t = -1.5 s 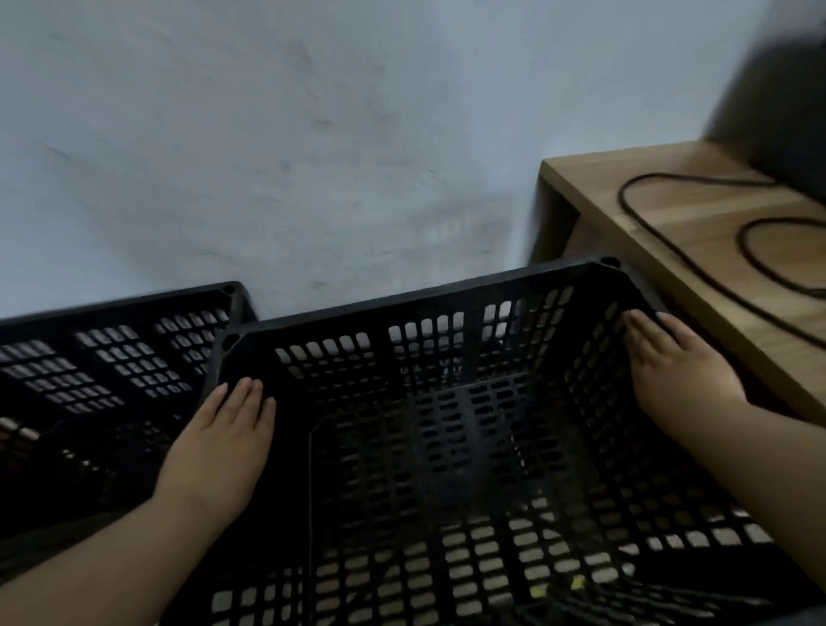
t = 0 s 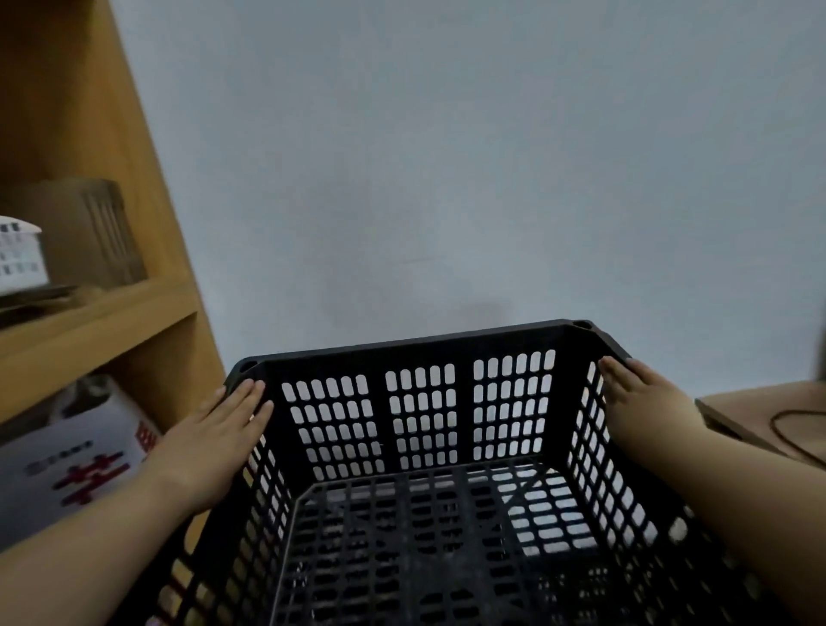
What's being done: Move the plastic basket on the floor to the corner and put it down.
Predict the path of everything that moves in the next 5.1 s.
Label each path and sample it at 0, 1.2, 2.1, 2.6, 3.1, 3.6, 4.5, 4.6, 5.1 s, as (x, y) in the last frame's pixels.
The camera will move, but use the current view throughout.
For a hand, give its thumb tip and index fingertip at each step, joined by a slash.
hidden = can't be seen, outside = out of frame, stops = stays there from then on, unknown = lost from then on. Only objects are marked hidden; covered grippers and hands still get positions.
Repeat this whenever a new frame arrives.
black perforated plastic basket: (432, 516) (403, 531) (401, 533) (403, 534) (404, 531) (401, 515) (396, 511) (396, 510) (414, 505)
left hand: (230, 446)/(276, 384) (266, 474)/(281, 422) (254, 484)/(270, 428) (257, 482)/(273, 425) (257, 482)/(270, 424) (270, 471)/(265, 421) (268, 487)/(278, 425) (241, 531)/(267, 467) (403, 440)/(399, 385)
right hand: (605, 409)/(594, 373) (510, 466)/(508, 437) (499, 437)/(495, 415) (503, 442)/(499, 420) (504, 443)/(495, 415) (515, 462)/(512, 434) (506, 437)/(508, 421) (505, 436)/(507, 416) (569, 429)/(581, 392)

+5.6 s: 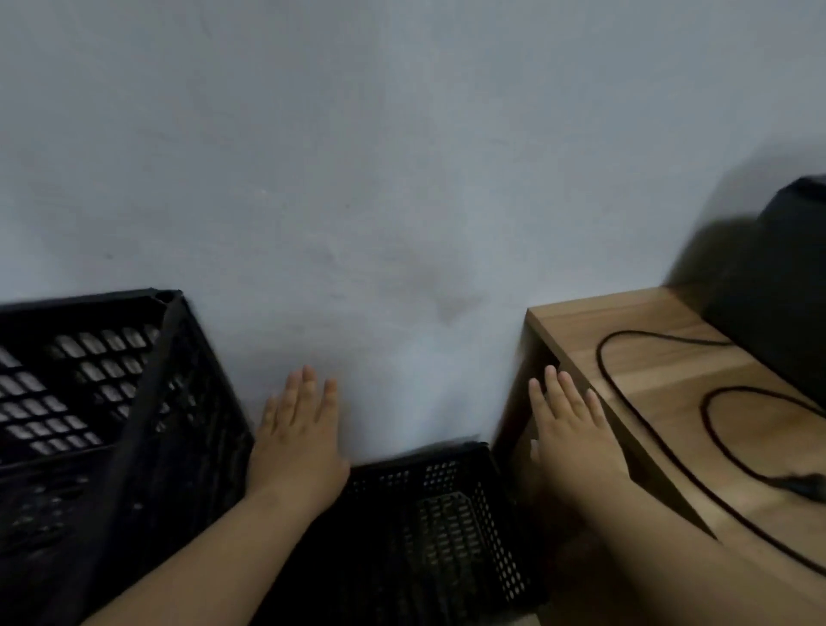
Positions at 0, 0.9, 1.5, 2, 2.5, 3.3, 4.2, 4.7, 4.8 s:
black perforated plastic basket: (407, 542) (409, 549) (415, 569) outside outside hidden hidden hidden hidden
left hand: (339, 440)/(326, 363) (310, 554)/(313, 513) (294, 592)/(309, 536) outside/(315, 614) outside unknown
right hand: (533, 424)/(539, 365) (499, 520)/(495, 498) (511, 527)/(509, 509) (575, 615)/(560, 575) outside unknown

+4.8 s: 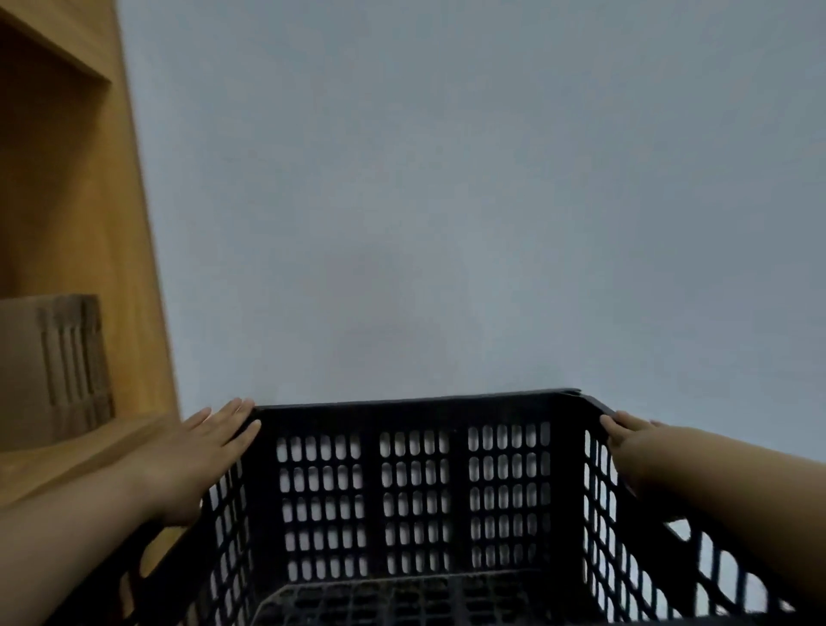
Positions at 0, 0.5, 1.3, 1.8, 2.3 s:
black perforated plastic basket: (419, 549) (416, 568) outside (404, 624) (400, 625)
left hand: (196, 483)/(263, 410) (197, 508)/(251, 432) (163, 536)/(227, 448) (172, 529)/(226, 443) (170, 528)/(230, 443)
right hand: (618, 465)/(600, 435) (621, 484)/(595, 440) (664, 503)/(617, 441) (649, 494)/(612, 437) (651, 485)/(612, 440)

